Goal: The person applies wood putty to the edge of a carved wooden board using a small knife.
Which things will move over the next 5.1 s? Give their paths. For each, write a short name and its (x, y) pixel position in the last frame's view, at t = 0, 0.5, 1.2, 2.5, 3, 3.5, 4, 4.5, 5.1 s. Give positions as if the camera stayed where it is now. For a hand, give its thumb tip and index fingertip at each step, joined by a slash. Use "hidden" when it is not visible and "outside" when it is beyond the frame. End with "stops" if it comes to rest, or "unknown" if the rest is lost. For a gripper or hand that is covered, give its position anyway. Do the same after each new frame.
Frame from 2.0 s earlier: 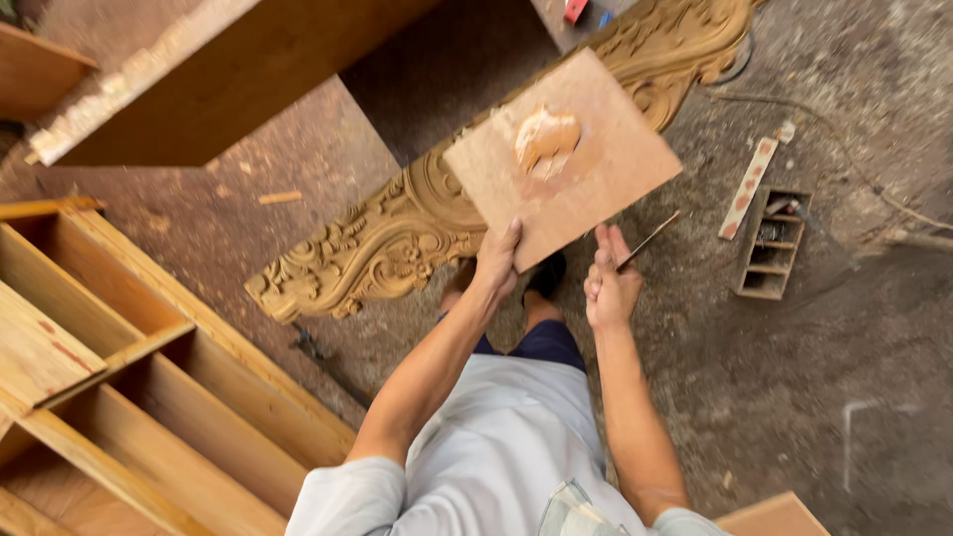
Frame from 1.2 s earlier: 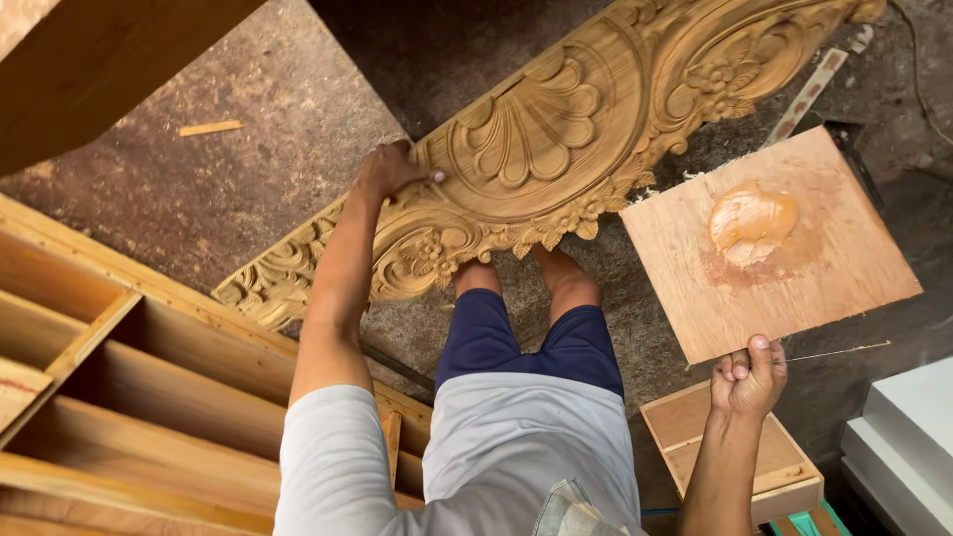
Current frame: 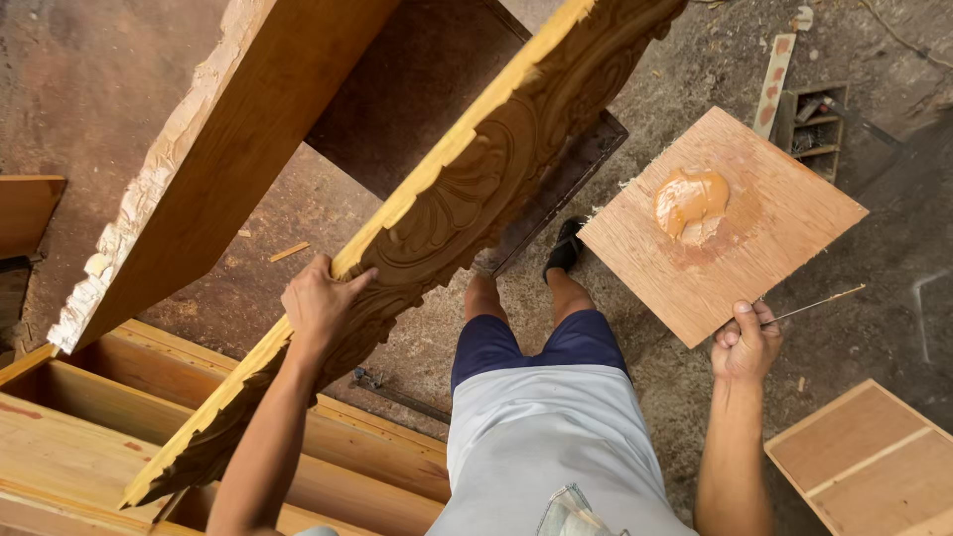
long carved wooden board: (447, 201) (498, 180) (518, 177) (474, 166) (474, 188) (416, 233) (382, 296) (398, 235) (393, 214)
square plywood palette with putty: (718, 223) (795, 168) (723, 38) (486, 31) stops
small putty knife: (801, 310) (890, 260) (855, 96) (629, 26) (637, 13) outside outside outside outside
left hand: (373, 276)/(332, 285) (427, 273)/(386, 284) (455, 235)/(450, 221) (459, 222)/(462, 210) (489, 213)/(485, 202) (491, 224)/(479, 217) (485, 234)/(478, 228) (472, 245)/(464, 237) (465, 240)/(459, 232)
right hand: (742, 303)/(741, 301) (814, 258)/(816, 259) (773, 129)/(781, 121) (660, 18)/(635, 1) (656, 28)/outside outside outside outside outside

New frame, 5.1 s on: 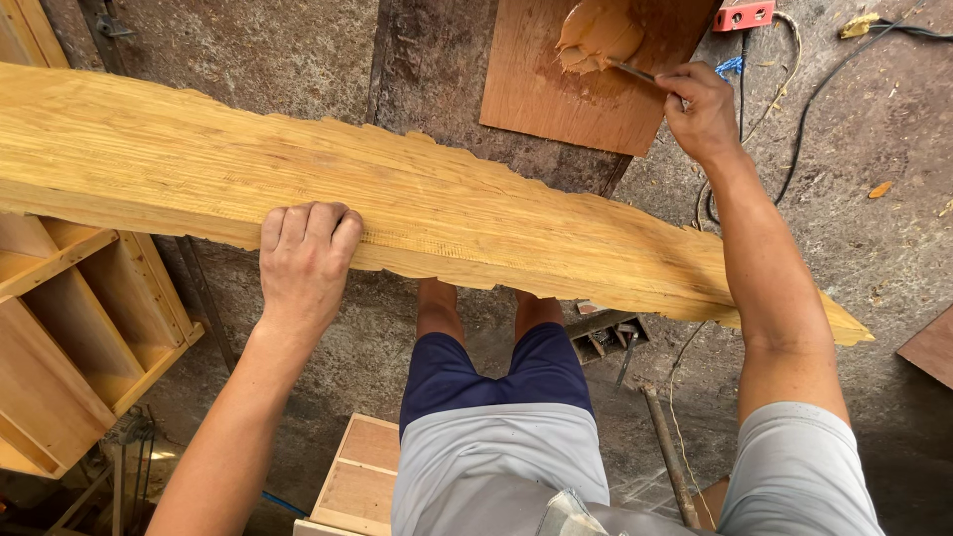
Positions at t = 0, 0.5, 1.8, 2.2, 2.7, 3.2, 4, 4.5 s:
long carved wooden board: (313, 182) (318, 181) (319, 175) (331, 185) (430, 226) (506, 220) (517, 209) (527, 208)
small putty knife: (637, 73) (638, 62) (604, 113) (653, 138) (759, 331) (795, 285) (808, 286) (815, 285)
left hand: (342, 230)/(347, 218) (342, 230)/(346, 217) (351, 215)/(352, 213) (347, 223)/(353, 220) (508, 247)/(533, 215) (495, 233)/(520, 215) (494, 225)/(514, 208) (501, 227)/(529, 207)
right hand: (674, 95)/(659, 80) (673, 87)/(660, 72) (627, 130)/(616, 114) (668, 173)/(671, 140) (737, 346)/(754, 338) (773, 296)/(787, 290) (790, 307)/(792, 298) (798, 303)/(799, 296)

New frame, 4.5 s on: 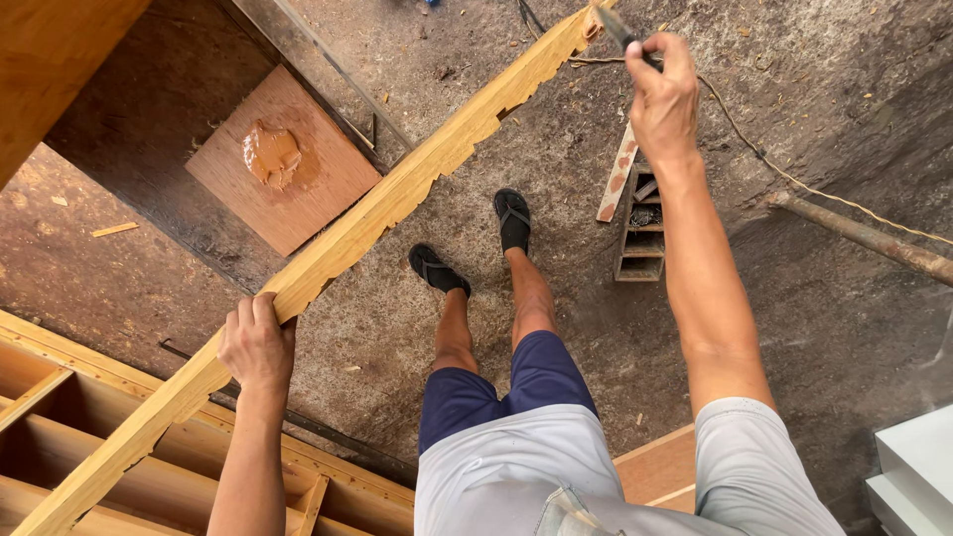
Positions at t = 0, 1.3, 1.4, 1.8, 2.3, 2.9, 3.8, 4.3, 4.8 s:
small putty knife: (619, 31) (624, 45) (622, 35) (590, 91) (591, 88) (576, 72) (571, 79) (535, 122) (557, 116)
right hand: (638, 59)/(627, 56) (644, 78)/(637, 65) (646, 64)/(633, 45) (611, 115)/(592, 99) (612, 129)/(605, 112) (601, 109)/(585, 90) (595, 117)/(585, 104) (565, 152)/(551, 133) (574, 166)/(569, 144)

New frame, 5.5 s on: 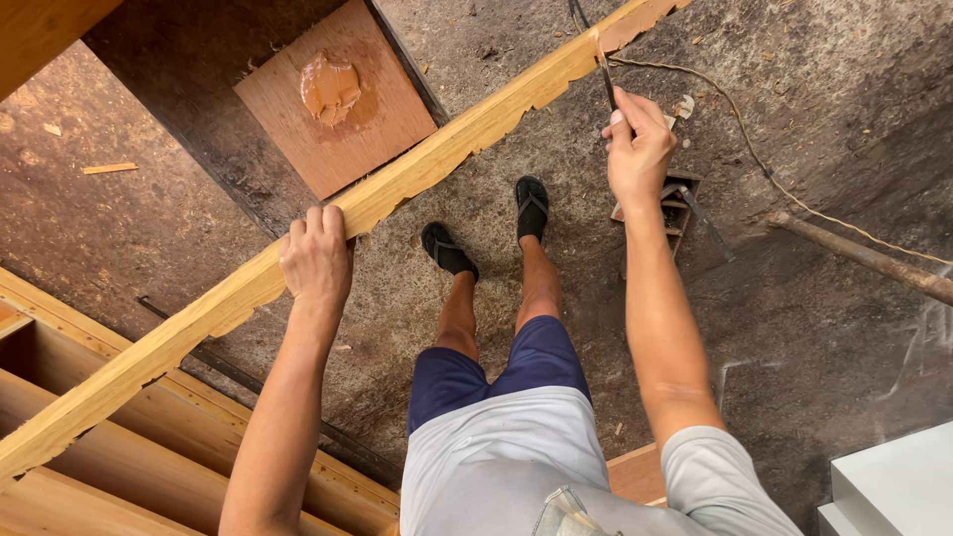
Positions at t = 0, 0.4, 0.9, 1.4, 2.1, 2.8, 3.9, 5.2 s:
long carved wooden board: (337, 217) (335, 214) (336, 213) (340, 213) (344, 208) (346, 205) stops
small putty knife: (608, 80) (590, 81) (629, 60) (584, 77) (603, 78) (600, 70) (611, 69) (591, 66)
left hand: (336, 229)/(329, 223) (334, 225)/(329, 220) (342, 229)/(330, 221) (338, 225)/(331, 221) (340, 224)/(327, 212) (338, 219)/(330, 211) (343, 205)/(331, 204) (338, 208)/(335, 203)
right hand: (617, 112)/(615, 87) (587, 132)/(590, 109) (640, 96)/(633, 79) (603, 118)/(596, 96) (608, 129)/(607, 107) (612, 114)/(609, 88) (624, 112)/(621, 96) (595, 114)/(588, 95)

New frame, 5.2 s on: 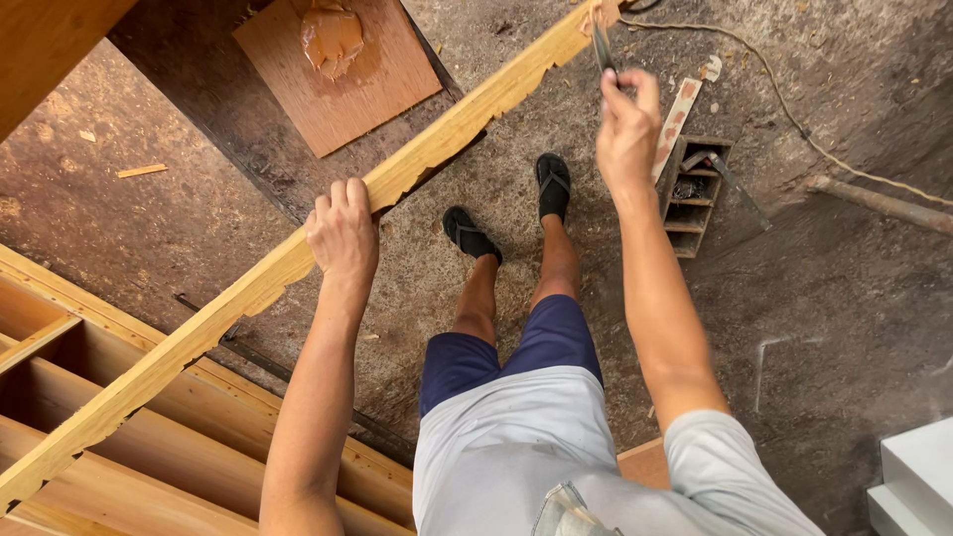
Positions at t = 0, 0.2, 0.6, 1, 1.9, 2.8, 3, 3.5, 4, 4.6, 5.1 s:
small putty knife: (602, 48) (630, 37) (599, 55) (570, 91) (607, 41) (582, 82) (606, 66) (583, 86) (627, 69) (650, 19) (554, 91)
right hand: (607, 96)/(600, 77) (647, 81)/(640, 60) (624, 95)/(614, 73) (587, 138)/(578, 116) (626, 83)/(617, 60) (589, 131)/(584, 110) (618, 113)/(614, 85) (614, 130)/(604, 105) (638, 114)/(636, 85) (673, 53)/(656, 42) (583, 128)/(570, 105)

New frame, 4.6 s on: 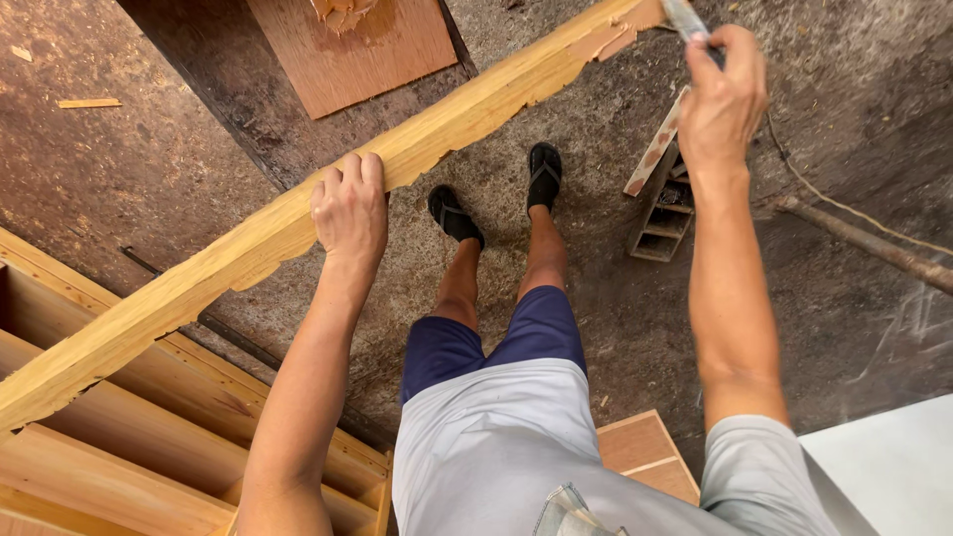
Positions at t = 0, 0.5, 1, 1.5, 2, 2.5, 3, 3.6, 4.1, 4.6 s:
long carved wooden board: (375, 164) (371, 172) (375, 167) (379, 165) (377, 162) (379, 165) (383, 161) (306, 201) (245, 247) (220, 236)
small putty knife: (689, 25) (587, 85) (601, 70) (613, 81) (579, 96) (602, 86) (618, 64) (567, 103) (411, 22) (406, 4)
left hand: (365, 177)/(364, 174) (367, 179)/(366, 179) (371, 179)/(369, 176) (374, 177)/(371, 173) (373, 173)/(371, 169) (374, 172)/(373, 166) (377, 167)/(376, 161) (381, 162)/(379, 164) (384, 172)/(376, 173) (349, 178)/(340, 176)
right hand: (706, 63)/(691, 50) (611, 128)/(602, 103) (592, 117)/(600, 92) (624, 125)/(626, 101) (591, 148)/(588, 125) (598, 133)/(602, 112) (627, 113)/(631, 85) (588, 133)/(582, 106) (452, 8)/(427, 8) outside

